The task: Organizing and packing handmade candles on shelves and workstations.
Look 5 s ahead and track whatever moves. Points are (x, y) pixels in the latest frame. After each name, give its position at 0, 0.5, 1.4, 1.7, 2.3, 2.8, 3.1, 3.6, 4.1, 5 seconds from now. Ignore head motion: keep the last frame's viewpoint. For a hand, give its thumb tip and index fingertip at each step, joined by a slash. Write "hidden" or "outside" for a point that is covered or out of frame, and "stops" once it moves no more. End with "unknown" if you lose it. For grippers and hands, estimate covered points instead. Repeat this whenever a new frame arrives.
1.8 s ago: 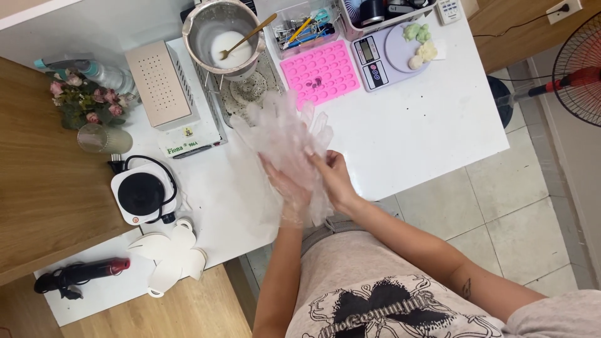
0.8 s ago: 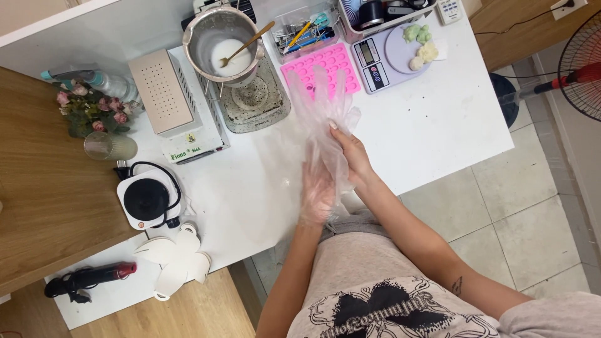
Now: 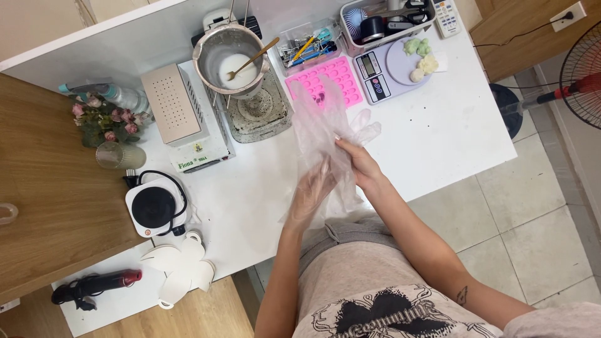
clear plastic gloves: (327, 136) (358, 146) (321, 147) (317, 149) (315, 157) (314, 155) (313, 150) (314, 137) (312, 136) (276, 145)
black handheld device: (379, 28) (379, 28) (379, 28) (379, 28) (379, 28) (379, 28) (379, 28) (481, 84) (471, 83) (264, 129)
left hand: (311, 169)/(331, 163) (314, 210)/(324, 191) (306, 158)/(314, 154) (307, 160)/(300, 151) (298, 169)/(295, 155) (296, 166)/(286, 158) (293, 162)/(280, 153) (287, 159)/(282, 151) (297, 155)/(284, 138) (289, 155)/(269, 133)
right hand: (338, 140)/(328, 135) (370, 126)/(359, 117) (332, 146)/(333, 139) (335, 146)/(331, 148) (314, 138)/(320, 134) (322, 138)/(331, 124) (396, 130)/(401, 117) (453, 108)/(452, 96) (446, 118)/(451, 102) (279, 119)/(283, 107)

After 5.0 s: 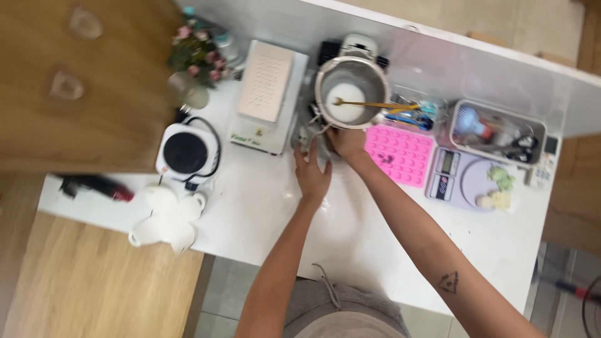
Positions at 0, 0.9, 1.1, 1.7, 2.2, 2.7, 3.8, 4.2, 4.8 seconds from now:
clear plastic gloves: (329, 155) (218, 293) stops
black handheld device: (331, 139) (239, 236) stops
left hand: (329, 164)/(313, 140) (153, 273)/(153, 243) (110, 268)/(114, 248) outside (2, 197)/(44, 218) outside outside outside (95, 248)/(87, 244)
right hand: (325, 127)/(330, 116) outside/(165, 316) outside (191, 333)/(186, 327) (187, 319)/(184, 311) (245, 304)/(240, 297) (99, 314)/(107, 252) (130, 336)/(132, 286) (202, 330)/(223, 274)

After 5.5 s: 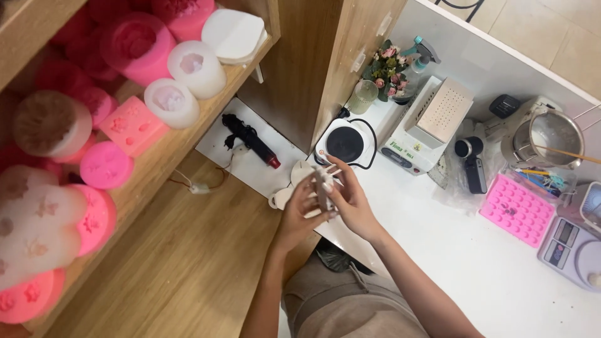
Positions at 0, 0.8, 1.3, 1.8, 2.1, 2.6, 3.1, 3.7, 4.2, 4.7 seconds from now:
white power strip adapter: (324, 190) (257, 157) (231, 145) (202, 145) (200, 148) (224, 162) hidden hidden hidden hidden
left hand: (333, 216)/(316, 174) (269, 172)/(248, 155) (250, 152)/(216, 152) (223, 144)/(188, 153) (221, 149)/(185, 156) (293, 167)/(274, 154) (410, 277)/(418, 264) outside unknown
right hand: (331, 185)/(331, 156) (350, 196)/(356, 172) (378, 222)/(383, 207) (377, 222)/(380, 208) (380, 219)/(382, 207) (400, 242)/(403, 224) outside/(474, 325) outside outside outside

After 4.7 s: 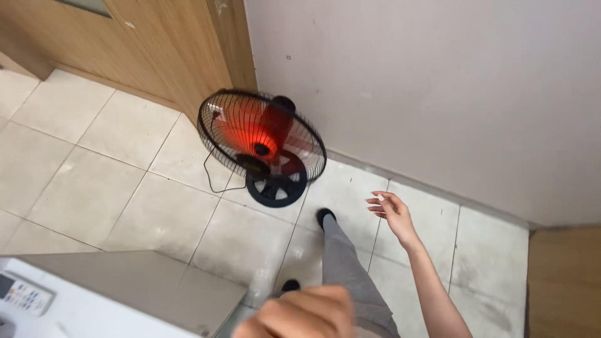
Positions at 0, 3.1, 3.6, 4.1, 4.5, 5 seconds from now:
black fan plug and cord: hidden (248, 94) (261, 109) (209, 108) (286, 40) (425, 44)
right hand: (382, 198)/(373, 194) (245, 92)/(230, 86) (256, 109)/(258, 110) (188, 100)/(190, 99) outside (445, 49)/(436, 54)

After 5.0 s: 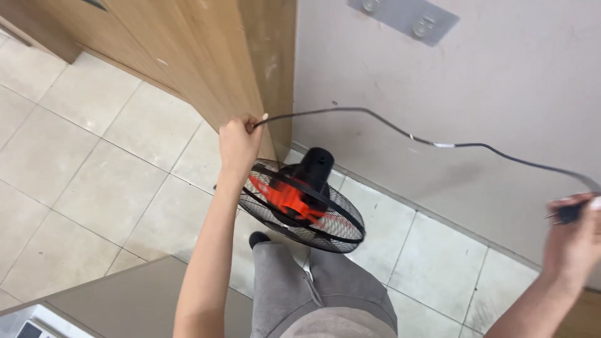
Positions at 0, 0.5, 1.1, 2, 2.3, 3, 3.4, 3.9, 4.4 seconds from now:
red and black standing fan: (299, 199) (283, 201) (279, 202) (283, 206) (303, 204) (281, 177) (281, 177) hidden hidden
black fan plug and cord: (569, 212) (461, 280) (427, 272) hidden hidden hidden hidden hidden hidden
white remote control: (33, 331) (33, 331) (33, 331) (33, 331) (33, 331) (33, 331) outside outside outside
left hand: (263, 121)/(256, 127) (291, 172)/(293, 168) (294, 177)/(291, 170) (317, 178)/(303, 175) (317, 184)/(314, 178) (48, 300)/(11, 318) (74, 298)/(26, 318) outside outside
right hand: (586, 208)/(570, 209) (463, 267)/(459, 262) (424, 262)/(420, 260) (401, 248)/(400, 246) (397, 189)/(395, 180) (37, 272)/(29, 263) (26, 273)/(26, 268) (6, 217)/(16, 198) outside

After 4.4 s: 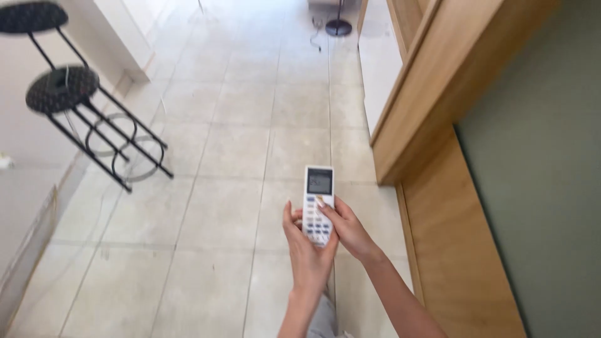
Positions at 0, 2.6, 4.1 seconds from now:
white remote control: (318, 205) outside outside
left hand: (335, 231)/(287, 202) outside outside
right hand: (321, 203)/(312, 199) outside outside

